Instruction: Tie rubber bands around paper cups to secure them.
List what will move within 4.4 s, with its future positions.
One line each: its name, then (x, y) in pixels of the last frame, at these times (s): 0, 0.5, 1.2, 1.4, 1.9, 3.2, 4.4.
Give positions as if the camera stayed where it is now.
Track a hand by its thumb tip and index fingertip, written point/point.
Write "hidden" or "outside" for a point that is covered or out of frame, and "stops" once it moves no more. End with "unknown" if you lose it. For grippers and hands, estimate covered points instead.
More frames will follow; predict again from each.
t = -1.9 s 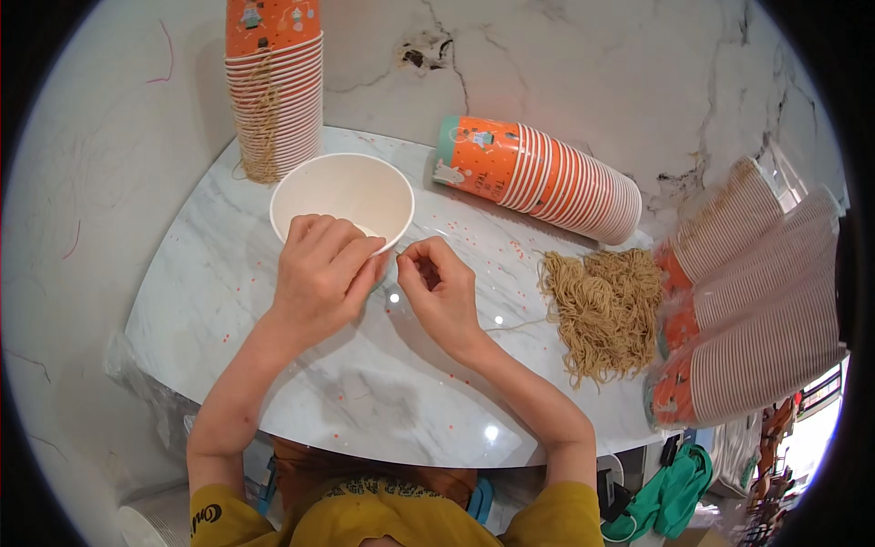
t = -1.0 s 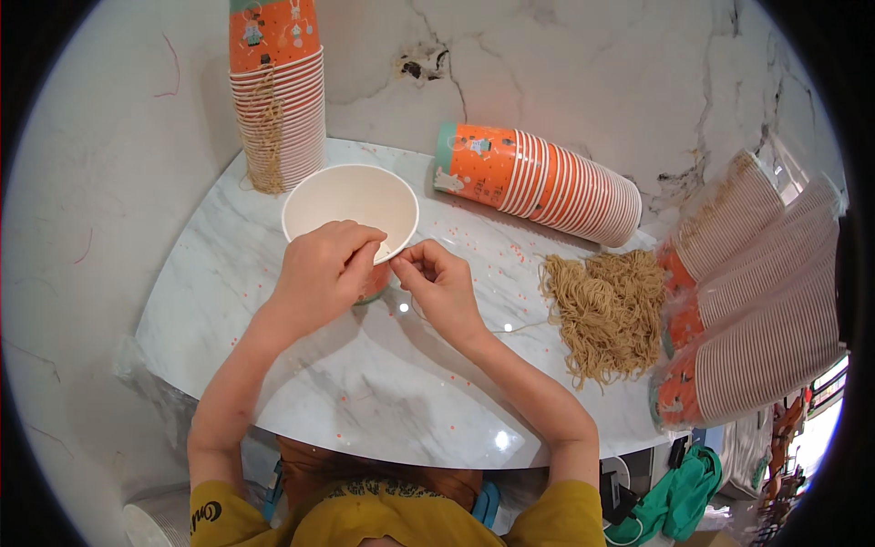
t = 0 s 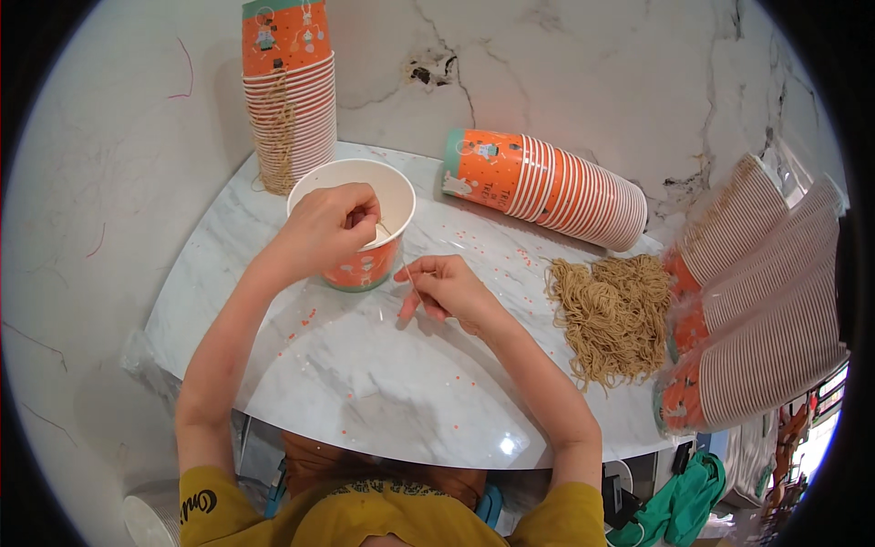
orange paper cup with white interior: (353, 224) (349, 222) (413, 210) (413, 208) (414, 207) (400, 202) (396, 197)
piece of tan twine: (409, 278) (385, 293) (396, 312) (396, 313) (386, 313) (371, 315) (365, 310)
left hand: (367, 226)/(362, 224) (366, 291)/(368, 286) (369, 231)/(365, 218) (393, 255)/(386, 250) (392, 258)/(390, 255) (378, 257)/(380, 254) (374, 253)/(373, 250)
right hand: (407, 276)/(393, 280) (383, 274)/(374, 282) (397, 265)/(395, 270) (398, 268)/(395, 275) (402, 275)/(402, 270) (379, 268)/(379, 260) (377, 242)/(376, 236)

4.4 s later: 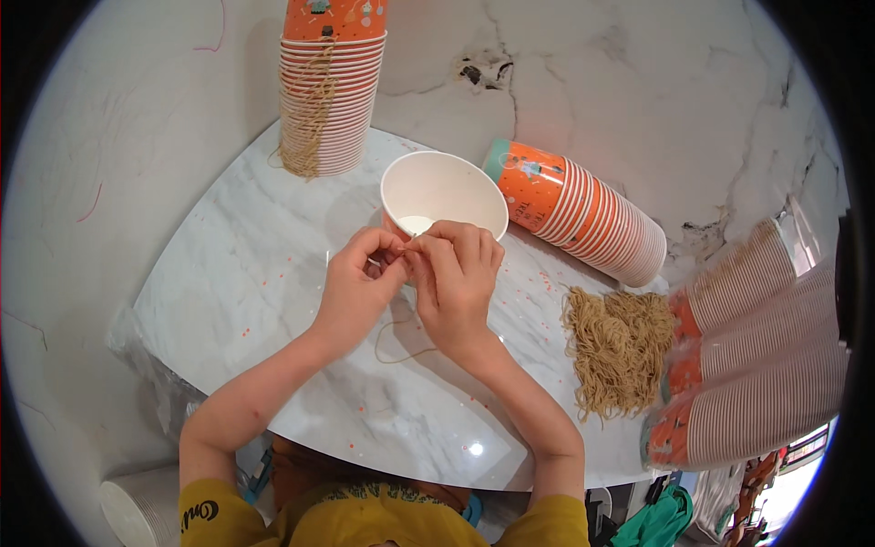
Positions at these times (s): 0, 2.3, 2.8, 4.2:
piece of tan twine: (391, 323) (431, 304) (421, 317) (410, 325)
left hand: (408, 262)/(406, 258) (423, 293)/(431, 283) (424, 285)/(429, 285) (413, 262)/(417, 268)
right hand: (415, 253)/(418, 247) (441, 289)/(437, 279) (449, 281)/(439, 279) (424, 297)/(416, 299)

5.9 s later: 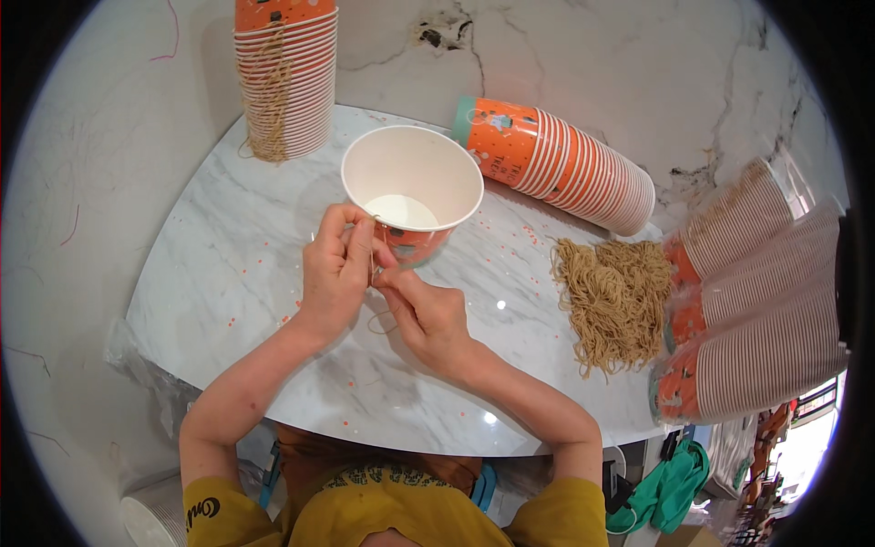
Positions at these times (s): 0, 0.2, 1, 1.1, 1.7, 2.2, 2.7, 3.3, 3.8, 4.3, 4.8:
orange paper cup with white interior: (412, 191) (416, 192) (423, 188) (425, 188) (432, 198) (424, 189) (417, 214) (409, 205) (409, 204) (406, 196) (407, 195)
piece of tan twine: (376, 283) (376, 282) (400, 274) (403, 276) (367, 311) (388, 294) (455, 201) (450, 201) (450, 208) (469, 202) (437, 202)
left hand: (365, 221)/(369, 225) (368, 221)/(371, 221) (397, 274)/(394, 280) (401, 273)/(398, 279) (387, 242)/(387, 252) (406, 271)/(422, 243) (356, 205)/(352, 203) (361, 221)/(355, 192) (393, 258)/(394, 225) (379, 247)/(380, 219) (418, 290)/(423, 267)
right hand: (387, 289)/(381, 279) (386, 290)/(383, 279) (388, 296)/(377, 300) (386, 301)/(378, 301) (376, 370)/(361, 351) (383, 355)/(373, 349) (490, 218)/(488, 214) (469, 222)/(453, 230) (457, 226)/(443, 218) (490, 216)/(477, 189) (466, 230)/(444, 209)

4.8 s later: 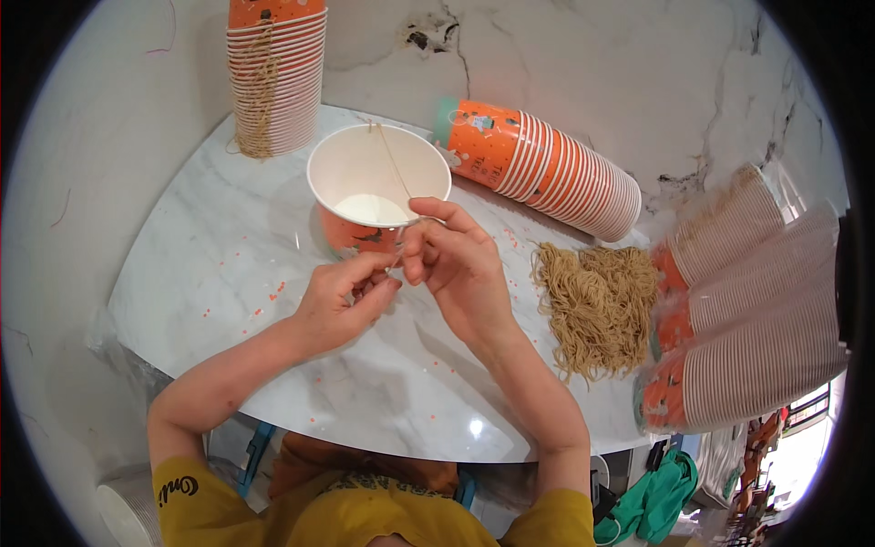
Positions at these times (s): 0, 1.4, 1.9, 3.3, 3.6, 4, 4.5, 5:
orange paper cup with white interior: (377, 190) (377, 190) (377, 190) (355, 196) (356, 198) (361, 206) (356, 212) (354, 212)
piece of tan twine: (409, 198) (442, 186) (442, 196) (407, 174) (406, 174) (409, 181) stops
left hand: (389, 288)/(394, 265) (375, 272)/(379, 265) (364, 259)/(369, 254) (384, 233)/(392, 219) (384, 235)/(392, 218) (393, 229)/(390, 211) (383, 230)/(392, 225) (380, 235)/(390, 236)
right hand: (435, 225)/(415, 205) (385, 280)/(389, 258) (392, 266)/(396, 258) (413, 236)/(419, 238) (411, 236)/(416, 237) (402, 240)/(410, 243) stops

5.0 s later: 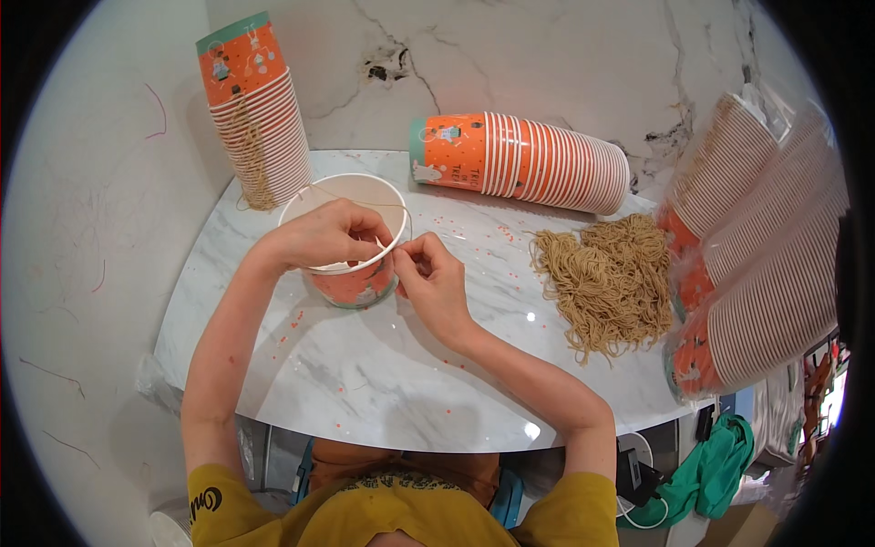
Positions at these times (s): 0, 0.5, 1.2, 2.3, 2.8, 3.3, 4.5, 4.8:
orange paper cup with white interior: (346, 239) (336, 240) (337, 225) (353, 198) stops
piece of tan twine: (392, 205) (387, 202) (376, 227) (377, 204) (381, 209) (375, 209) (355, 215) (365, 209)
left hand: (373, 254)/(384, 253) (365, 242)/(365, 241) (345, 292)/(343, 286) (352, 242)/(356, 247) (343, 245)/(349, 253) (343, 247)/(343, 247) (346, 255)/(344, 256) (343, 253)/(340, 249)
right hand: (396, 254)/(400, 261) (399, 257)/(403, 256) (395, 273)/(392, 264) (365, 261)/(362, 256) (376, 260)/(370, 252) (362, 268)/(358, 260) (356, 284)/(355, 276) (358, 255)/(354, 249)

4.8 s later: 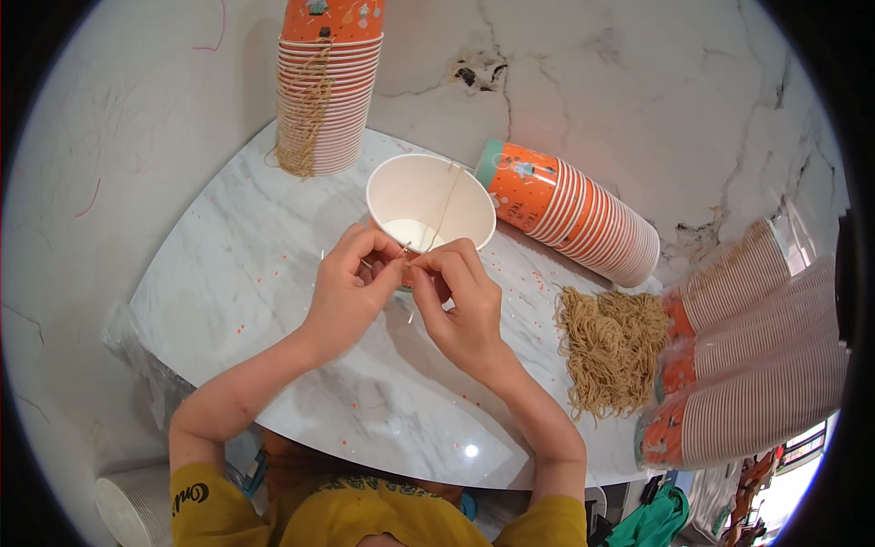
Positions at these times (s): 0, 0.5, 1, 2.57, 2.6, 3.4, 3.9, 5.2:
orange paper cup with white interior: (429, 216) (428, 215) (428, 217) (426, 228) (427, 228) (426, 231) (426, 230) (431, 238)
piece of tan twine: (439, 227) (443, 202) (448, 202) (434, 242) (434, 242) (438, 245) (435, 240) (446, 251)
left hand: (397, 263)/(396, 259) (383, 251)/(385, 242) (395, 261)/(408, 245) (398, 280)/(407, 281) (398, 281)/(407, 281) (386, 275)/(404, 267) (388, 276)/(402, 269) (375, 256)/(375, 253)
right hand: (417, 273)/(417, 267) (407, 250)/(407, 245) (417, 258)/(424, 253) (420, 299)/(423, 286) (419, 300)/(424, 286) (417, 302)/(419, 293) (414, 301)/(416, 292) (418, 312)/(422, 310)

